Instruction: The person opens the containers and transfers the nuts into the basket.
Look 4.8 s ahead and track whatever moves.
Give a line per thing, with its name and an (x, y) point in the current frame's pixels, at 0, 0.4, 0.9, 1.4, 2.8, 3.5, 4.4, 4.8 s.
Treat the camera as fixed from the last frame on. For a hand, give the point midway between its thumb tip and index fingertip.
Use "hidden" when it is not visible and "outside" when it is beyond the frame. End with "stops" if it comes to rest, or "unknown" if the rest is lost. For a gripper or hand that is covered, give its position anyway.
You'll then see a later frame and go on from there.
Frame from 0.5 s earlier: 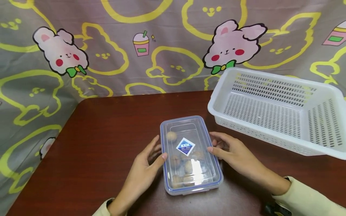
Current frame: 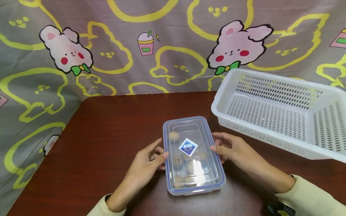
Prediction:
clear plastic lid with blue seal: (193, 155) (193, 154) (193, 155) (193, 154) (176, 126) (161, 122) (133, 128) (126, 129)
left hand: (165, 145) (166, 146) (166, 146) (166, 146) (150, 126) (137, 126) (107, 125) (101, 124)
right hand: (211, 141) (210, 141) (209, 141) (209, 140) (202, 128) (191, 119) (158, 120) (152, 118)

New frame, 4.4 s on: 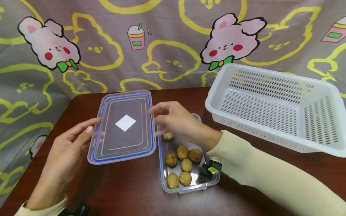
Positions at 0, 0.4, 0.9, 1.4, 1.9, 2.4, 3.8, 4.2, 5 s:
clear plastic lid with blue seal: (124, 127) (117, 128) (114, 135) stops
left hand: (96, 124) (91, 123) (92, 126) (88, 126) (85, 126) unknown
right hand: (150, 118) (144, 116) (135, 123) (132, 128) (131, 129) (131, 124) (174, 142) (173, 150) (167, 157)

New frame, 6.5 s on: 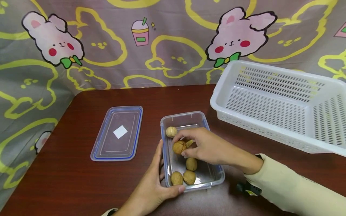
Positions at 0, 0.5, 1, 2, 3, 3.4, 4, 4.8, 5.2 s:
brown walnut with dark seam: (180, 147) (208, 101) (233, 74) (233, 93) (231, 96) stops
right hand: (178, 149) (208, 102) (234, 74) (232, 92) (234, 93) (235, 93) (235, 84) (202, 116) (187, 143)

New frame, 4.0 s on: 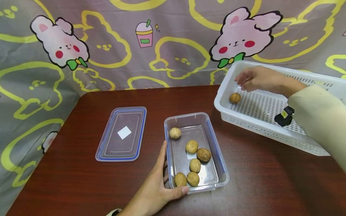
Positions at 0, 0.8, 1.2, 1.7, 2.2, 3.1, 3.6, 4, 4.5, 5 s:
light tan walnut: (181, 179) (181, 179) (181, 179) (181, 179) (181, 179) (181, 179) (182, 179) (181, 178) (187, 146) (216, 93)
right hand: (239, 85) (206, 117) (190, 144) (181, 166) (179, 174) (181, 179) (182, 181) (181, 180) (185, 147) (216, 92)

